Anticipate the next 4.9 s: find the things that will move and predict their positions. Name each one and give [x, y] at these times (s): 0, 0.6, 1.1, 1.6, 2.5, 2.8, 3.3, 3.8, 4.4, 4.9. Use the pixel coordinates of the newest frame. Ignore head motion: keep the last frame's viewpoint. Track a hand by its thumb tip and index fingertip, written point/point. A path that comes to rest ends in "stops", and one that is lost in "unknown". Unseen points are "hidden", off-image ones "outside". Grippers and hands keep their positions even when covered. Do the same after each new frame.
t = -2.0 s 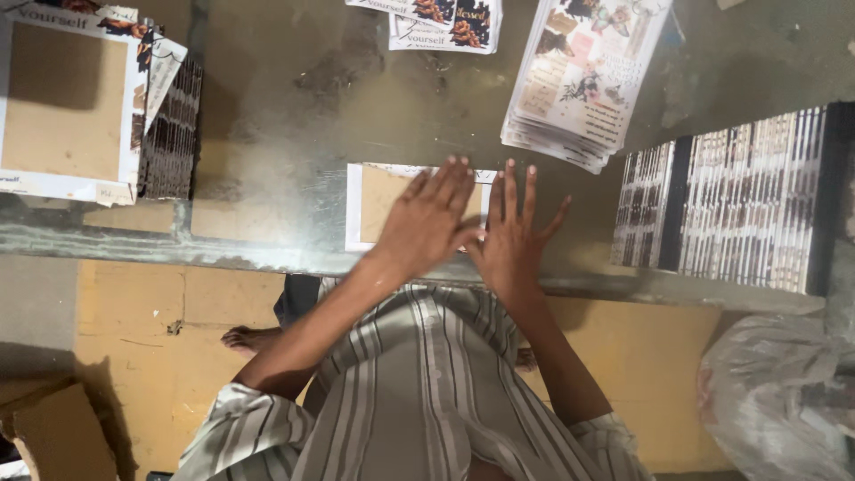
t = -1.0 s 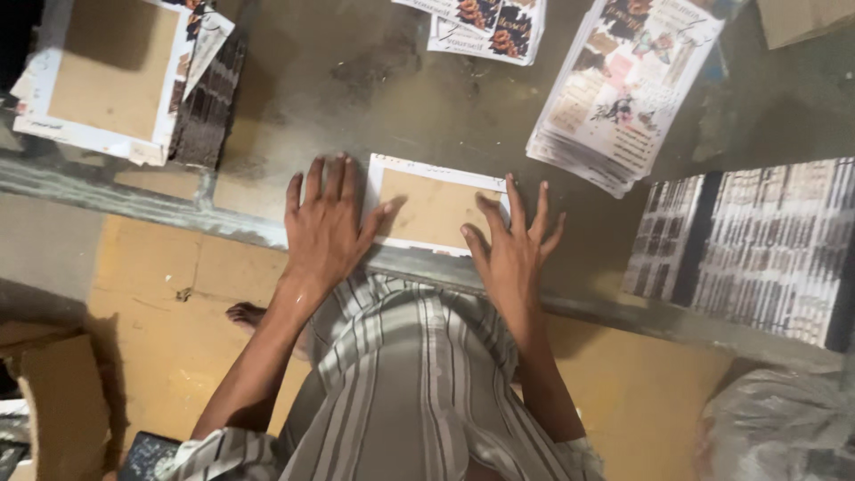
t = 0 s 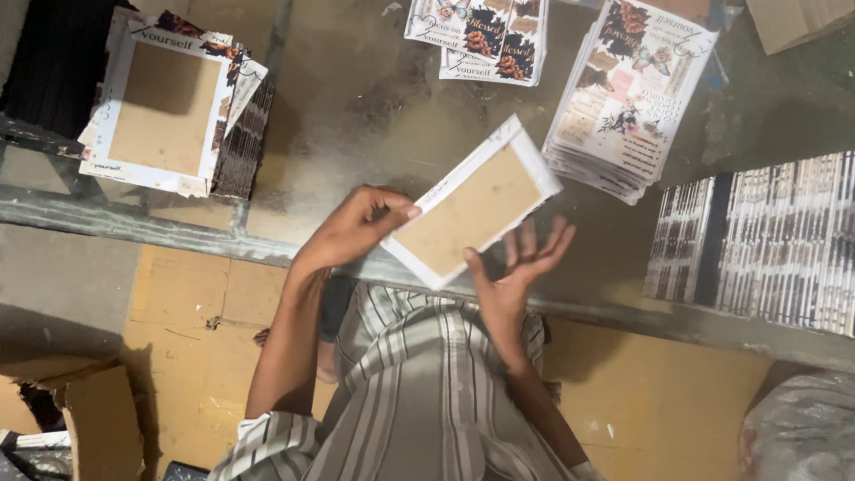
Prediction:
brown board wrapped in floral printed paper: [470, 203] [515, 217] [512, 217] [537, 215] [459, 183] [453, 204] [456, 208] [447, 212] [446, 216] [447, 221]
left hand: [415, 214]/[421, 218] [451, 268]/[455, 257] [460, 278]/[473, 237] [477, 259]/[485, 247] [395, 148]/[412, 159] [402, 149]/[423, 162] [413, 143]/[427, 160] [421, 146]/[430, 151] [413, 165]/[423, 157] [429, 197]/[446, 142]
right hand: [470, 257]/[557, 226] [509, 261]/[508, 235] [511, 263]/[507, 233] [532, 263]/[531, 237] [509, 185]/[500, 175] [505, 151]/[492, 137] [502, 139]/[493, 153] [487, 155]/[486, 156] [494, 168]/[492, 155] [484, 173]/[484, 160]

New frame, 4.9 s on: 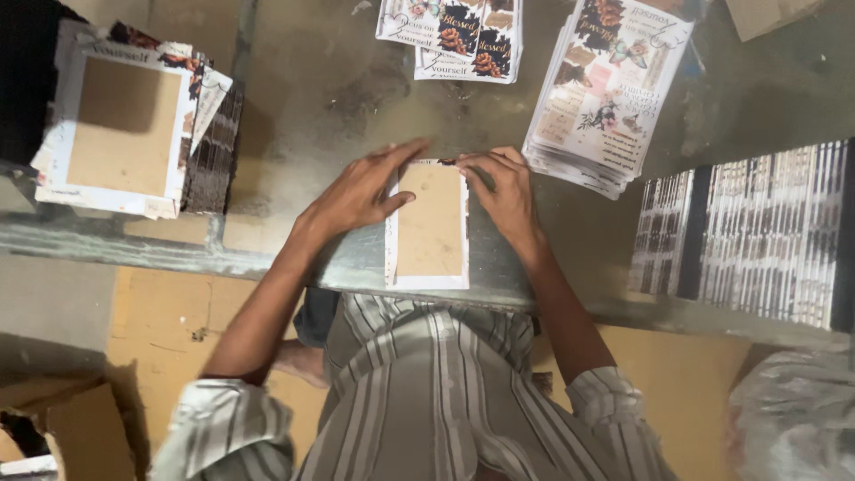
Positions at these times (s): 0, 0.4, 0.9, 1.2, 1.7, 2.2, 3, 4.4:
brown board wrapped in floral printed paper: [429, 223] [428, 224] [420, 218] [418, 228] [411, 234] [411, 231] [473, 256] [460, 262]
left hand: [409, 200]/[422, 143] [408, 199]/[420, 173] [444, 77]/[446, 58] [457, 121]/[462, 107] [486, 148]/[499, 121] [446, 167]/[425, 156] [393, 286]/[399, 272] [415, 298]/[434, 254]
right hand: [463, 173]/[462, 159] [439, 205]/[443, 157] [437, 199]/[442, 165] [434, 199]/[454, 164] [427, 211]/[493, 172] [403, 269]/[481, 201] [546, 229]/[535, 212] [515, 238]/[493, 228]

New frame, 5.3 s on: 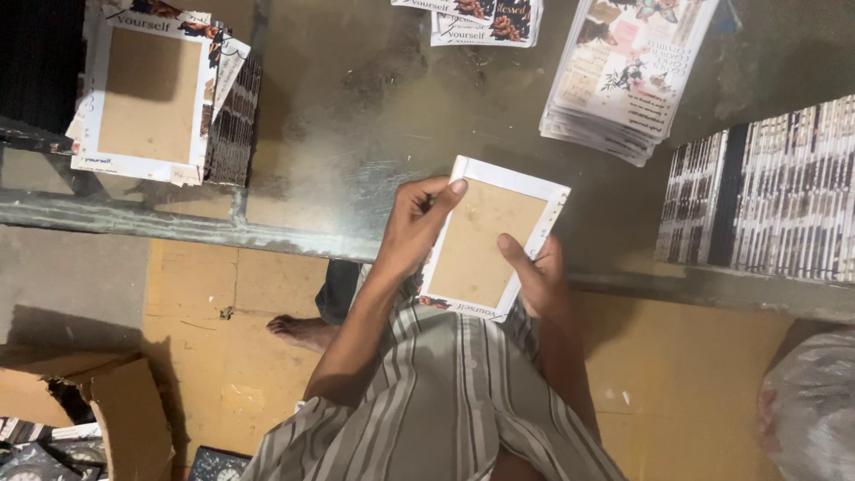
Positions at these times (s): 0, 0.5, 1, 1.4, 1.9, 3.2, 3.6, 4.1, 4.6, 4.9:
brown board wrapped in floral printed paper: [486, 242] [498, 235] [531, 205] [518, 219] [497, 241] [481, 227] [479, 229] [479, 235] [484, 219] [467, 218]
left hand: [459, 185]/[471, 206] [436, 176]/[460, 204] [458, 234]/[466, 240] [470, 209]/[469, 230] [475, 173]/[474, 196] [445, 168]/[464, 182] [453, 178]/[465, 177] [435, 213]/[456, 188] [440, 180]/[454, 166] [423, 167]/[442, 156]
right hand: [506, 240]/[498, 217] [513, 234]/[507, 212] [543, 213]/[546, 185] [531, 225]/[536, 196] [513, 240]/[512, 213] [551, 181]/[528, 183] [543, 184]/[522, 189] [543, 181]/[522, 184] [539, 169]/[527, 162] [509, 172]/[508, 163]

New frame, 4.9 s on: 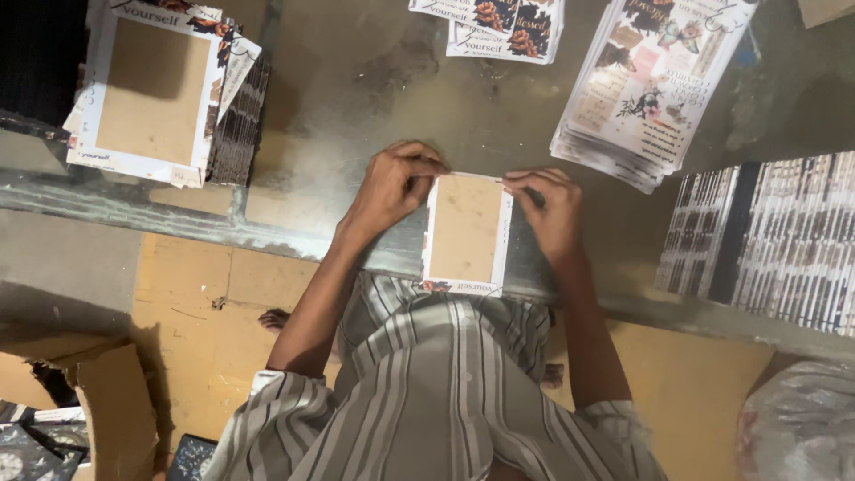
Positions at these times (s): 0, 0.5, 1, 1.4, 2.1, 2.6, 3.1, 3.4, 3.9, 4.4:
brown board wrapped in floral printed paper: [468, 232] [468, 236] [471, 236] [467, 234] [466, 232] [460, 235] [463, 231] [460, 227] [459, 228] [446, 257]
left hand: [426, 179]/[446, 168] [445, 212]/[457, 178] [446, 211]/[452, 179] [446, 208]/[452, 164] [436, 162]/[429, 122] [431, 159]/[449, 170] [436, 172]/[448, 182] [433, 166]/[447, 176] [438, 167]/[447, 169] [429, 226]/[440, 161]
right hand: [512, 189]/[512, 180] [498, 204]/[523, 166] [511, 183]/[513, 154] [506, 181]/[521, 181] [506, 170]/[519, 159] [503, 173]/[490, 180] [505, 177]/[500, 178] [511, 174]/[500, 178] [511, 186]/[508, 182] [496, 213]/[493, 205]

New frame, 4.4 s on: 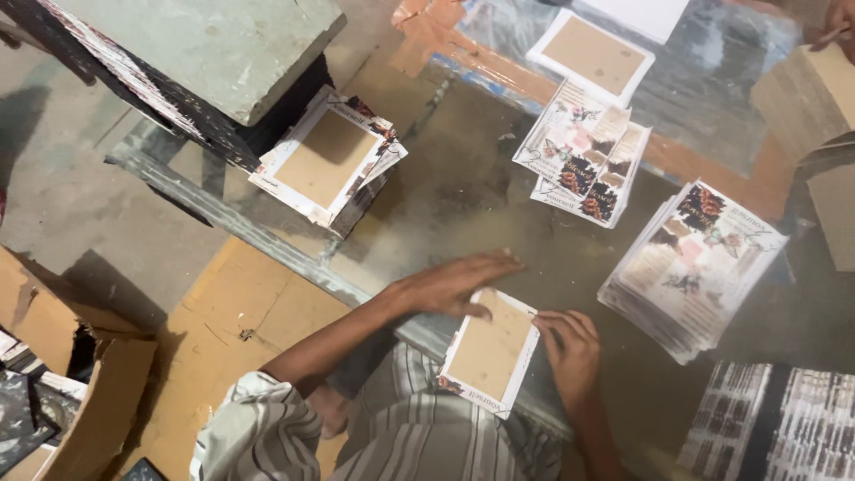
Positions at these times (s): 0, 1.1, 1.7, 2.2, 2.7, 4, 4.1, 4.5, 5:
brown board wrapped in floral printed paper: [489, 350] [481, 345] [477, 330] [524, 248] [302, 135] [304, 149] stops
brown board with floral printed paper: [570, 139] [570, 139] [570, 139] [570, 139] [570, 139] [559, 125] [560, 125] [572, 137] [555, 158]
small stack of floral printed boards: [593, 172] [593, 172] [593, 172] [593, 172] [593, 172] [593, 172] [593, 172] [593, 172] [556, 170]
left hand: [485, 317]/[513, 268] [551, 263]/[568, 244] [556, 273]/[572, 251] [493, 241]/[510, 225] [335, 233]/[333, 192] [413, 283]/[422, 272] [404, 276]/[415, 268] [432, 241]/[437, 230] [531, 202]/[531, 165]
right hand: [541, 328]/[540, 321] [502, 333]/[527, 303] [491, 325]/[568, 312] [512, 345]/[604, 346] [602, 294]/[648, 275] [546, 190]/[549, 176] [551, 181]/[550, 175] [571, 200]/[587, 189] [552, 204]/[552, 202]

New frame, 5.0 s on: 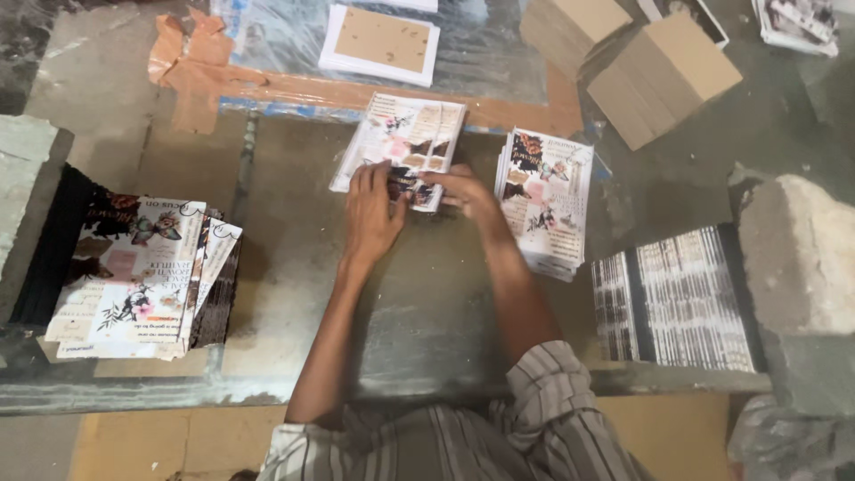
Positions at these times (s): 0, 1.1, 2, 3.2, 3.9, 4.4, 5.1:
brown board with floral printed paper: [405, 144] [406, 222] [404, 241] [401, 354] [463, 352] [461, 303] [465, 343]
small stack of floral printed boards: [412, 154] [378, 229] [367, 221] stops
left hand: [405, 196]/[387, 160] [411, 256]/[414, 251] [383, 219]/[384, 218] [291, 283]/[308, 273] [414, 321]/[436, 292] [419, 309]/[433, 283] [437, 284]/[414, 275]
right hand: [427, 178]/[426, 175] [440, 298]/[441, 282] [405, 270]/[418, 233] [458, 312]/[443, 264] [469, 315]/[472, 290] [469, 301]/[464, 285] [430, 342]/[485, 274]

